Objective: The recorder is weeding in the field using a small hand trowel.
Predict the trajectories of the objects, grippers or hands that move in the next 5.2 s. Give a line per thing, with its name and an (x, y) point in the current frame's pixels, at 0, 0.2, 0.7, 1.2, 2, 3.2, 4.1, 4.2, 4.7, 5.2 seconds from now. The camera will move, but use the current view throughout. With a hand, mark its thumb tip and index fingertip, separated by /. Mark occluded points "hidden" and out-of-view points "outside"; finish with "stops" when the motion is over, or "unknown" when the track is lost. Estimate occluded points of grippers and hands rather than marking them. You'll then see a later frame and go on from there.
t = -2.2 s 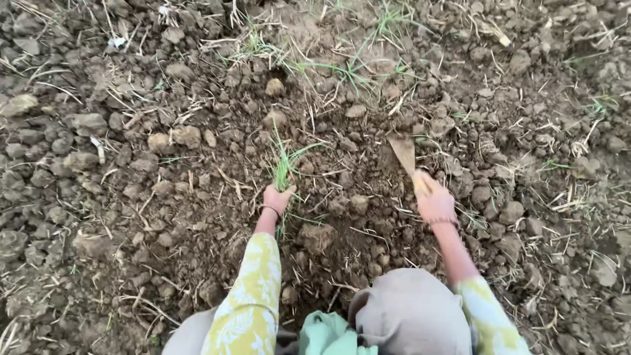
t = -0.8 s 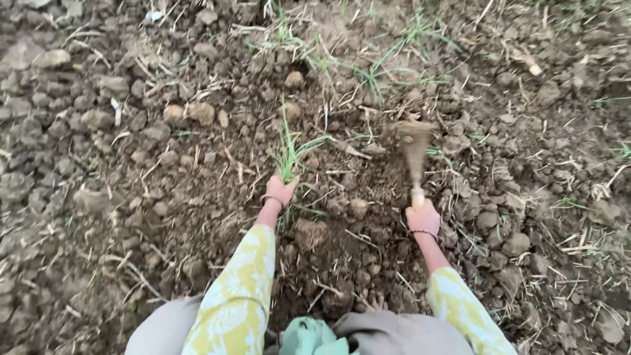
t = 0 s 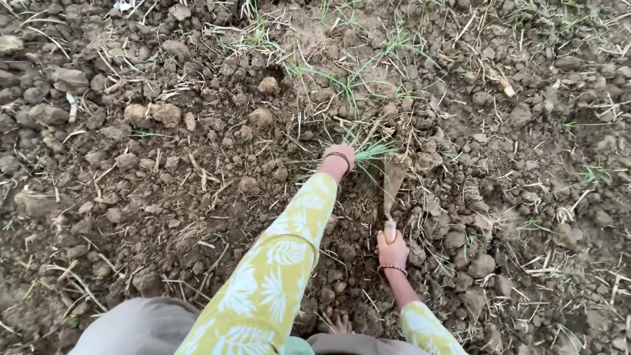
hand trowel with wooden handle: (390, 202) (394, 200) (408, 199) (458, 146) (389, 95) (388, 93) (373, 84) (378, 85) (382, 81) (400, 98)
bunch of green grass weeds: (365, 153) (361, 155) (299, 115) (282, 83) (299, 102) (308, 105) (300, 121) (290, 132) (272, 124) (355, 76)
left hand: (350, 164)/(348, 158) (345, 165)/(342, 161) (292, 134)/(282, 131) (280, 105)/(272, 101) (290, 125)/(278, 114) (297, 127)/(289, 123) (295, 145)/(286, 139) (285, 154)/(275, 150) (265, 138)/(258, 124) (334, 73)/(341, 67)
right hand: (380, 230)/(387, 234) (384, 230)/(389, 234) (395, 223)/(402, 227) (462, 159)/(471, 150) (387, 98)/(393, 98) (391, 95)/(395, 102) (366, 97)/(366, 94) (370, 102)/(369, 104) (384, 101)/(393, 94) (406, 119)/(411, 104)

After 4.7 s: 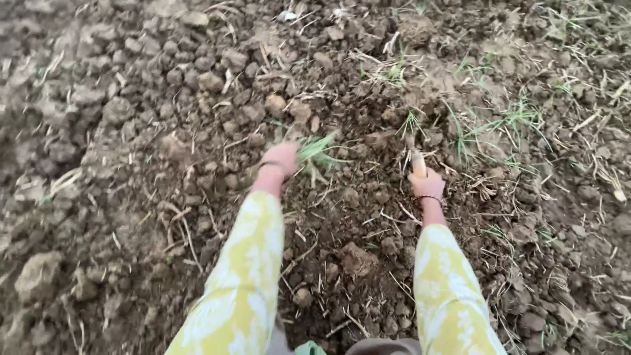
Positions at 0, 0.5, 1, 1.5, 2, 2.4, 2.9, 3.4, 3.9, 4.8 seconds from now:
hand trowel with wooden handle: (416, 158) (423, 178) (420, 185) (425, 199) (463, 174) (441, 191) (414, 201) (411, 196) (412, 204) (402, 204)
bunch of green grass weeds: (314, 150) (397, 143) (385, 97) (348, 112) (340, 144) (339, 165) (335, 183) (334, 200) (335, 199) (324, 207)
left hand: (302, 158)/(303, 145) (380, 133)/(388, 132) (380, 105)/(377, 112) (330, 118)/(328, 118) (321, 147)/(316, 148) (322, 169)/(322, 163) (319, 188)/(321, 180) (310, 202)/(316, 194) (313, 200)/(315, 195) (307, 204)/(309, 201)
right hand: (412, 174)/(421, 173) (424, 195)/(433, 186) (423, 206)/(433, 200) (434, 234)/(436, 233) (477, 185)/(480, 183) (450, 193)/(453, 196) (413, 208)/(418, 207) (409, 201)/(411, 199) (407, 211)/(417, 203) (397, 214)/(411, 202)

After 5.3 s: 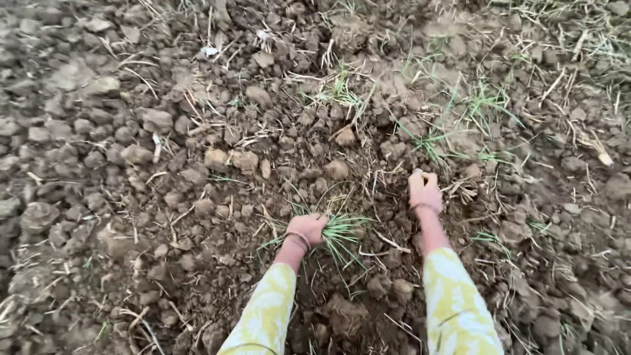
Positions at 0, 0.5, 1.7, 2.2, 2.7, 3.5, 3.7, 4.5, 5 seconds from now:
hand trowel with wooden handle: (418, 177) (418, 186) (418, 186) (418, 186) (418, 186) (418, 186) (418, 186) (402, 173) (422, 168)
bunch of green grass weeds: (338, 228) (333, 229) (338, 227) (337, 224) (344, 224) (366, 142) (339, 137) (333, 186) (322, 203)
long-bladed grass tuft: (427, 143) (429, 129) (462, 123) (412, 109) (454, 136) (397, 187) hidden hidden hidden
left hand: (327, 230)/(326, 217) (321, 232)/(324, 220) (327, 230)/(328, 217) (328, 229)/(331, 214) (334, 227)/(335, 215) (373, 165)/(372, 157) (354, 160)/(357, 155) (323, 189)/(313, 186) (308, 210)/(307, 208)
right hand: (412, 175)/(423, 173) (417, 147)/(452, 137) (469, 140)/(462, 146) (415, 133)/(421, 136) (463, 142)/(459, 141) (383, 156)/(372, 158) (363, 148)/(358, 155) (388, 180)/(396, 182) (411, 173)/(420, 174)

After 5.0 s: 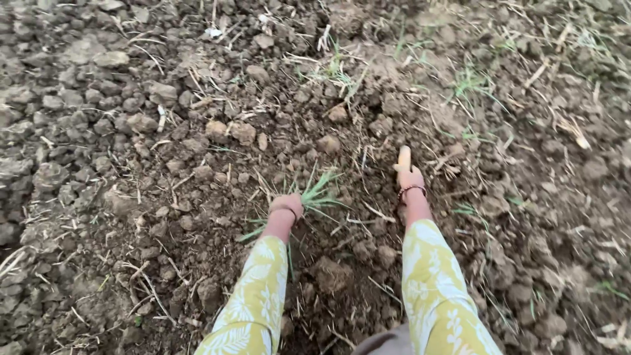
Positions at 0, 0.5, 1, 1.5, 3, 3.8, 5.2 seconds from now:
hand trowel with wooden handle: (404, 159) (404, 156) (460, 150) outside (410, 165) (379, 129) (420, 204)
bunch of green grass weeds: (311, 196) (309, 203) (310, 206) (320, 181) (302, 182) (306, 182) (314, 201)
left hand: (297, 204)/(296, 202) (295, 212)/(295, 211) (297, 211)/(296, 210) (298, 191)/(297, 187) (281, 196)/(283, 189) (286, 195)/(283, 189) (291, 212)/(292, 204)
right hand: (395, 166)/(403, 168) (400, 153)/(394, 165) (437, 157)/(439, 160) outside/(614, 87) (423, 165)/(425, 183) (399, 152)/(402, 141) (427, 193)/(438, 186)

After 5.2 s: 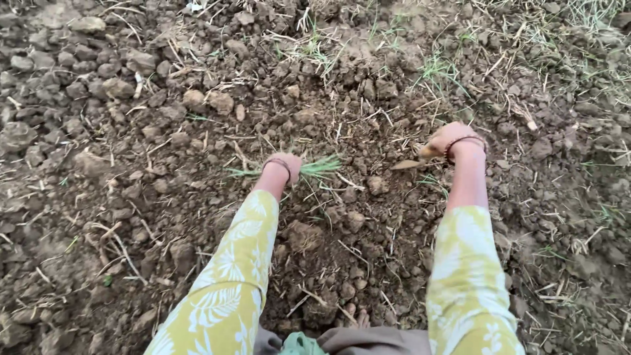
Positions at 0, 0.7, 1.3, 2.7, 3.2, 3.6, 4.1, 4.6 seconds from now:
hand trowel with wooden handle: (418, 158) (383, 161) (352, 166) (385, 186) (380, 186) (395, 212) (398, 222) (385, 262)
bunch of green grass weeds: (314, 169) (309, 159) (322, 139) (323, 218) (328, 215) (326, 211) (324, 209) (334, 210)
left hand: (293, 177)/(293, 171) (287, 169)/(290, 164) (301, 146)/(297, 143) (307, 218)/(304, 215) (313, 218)/(307, 214) (315, 223)/(303, 213) (314, 224)/(302, 214) (321, 219)/(312, 209)
right hand: (421, 155)/(430, 151) (384, 149)/(389, 154) (350, 159)/(355, 159) (373, 180)/(376, 189) (380, 194)/(377, 189) (393, 196)/(393, 206) (402, 227)/(397, 229) (371, 295)/(383, 272)

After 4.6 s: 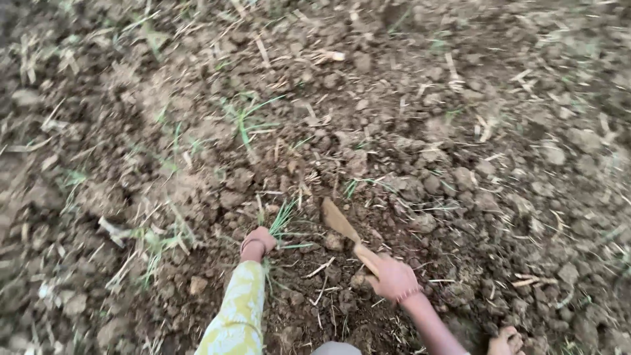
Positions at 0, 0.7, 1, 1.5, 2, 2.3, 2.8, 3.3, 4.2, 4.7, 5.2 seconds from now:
hand trowel with wooden handle: (353, 240) (317, 206) (307, 188) (289, 165) (287, 207) (284, 211) (288, 192) (294, 174) (347, 227) stops
bunch of green grass weeds: (281, 222) (278, 220) (275, 222) (279, 224) (288, 232) (277, 228) (275, 229) (276, 226) (289, 197) (298, 176) (274, 148)
left hand: (281, 244)/(266, 241) (279, 243)/(265, 242) (271, 242)/(262, 244) (270, 244)/(265, 243) (279, 247)/(275, 250) (274, 247)/(264, 244) (266, 245)/(261, 244) (269, 245)/(263, 245) (279, 208)/(274, 206) (281, 177)/(280, 174) (250, 152)/(248, 145)
right hand: (369, 278)/(360, 250) (322, 239)/(325, 216) (320, 218)/(317, 204) (296, 184)/(297, 165) (305, 235)/(303, 213) (301, 238)/(301, 220) (298, 217)/(302, 195) (297, 189)/(302, 172) (337, 253)/(349, 249) (340, 250)/(349, 244) (335, 248)/(345, 240)

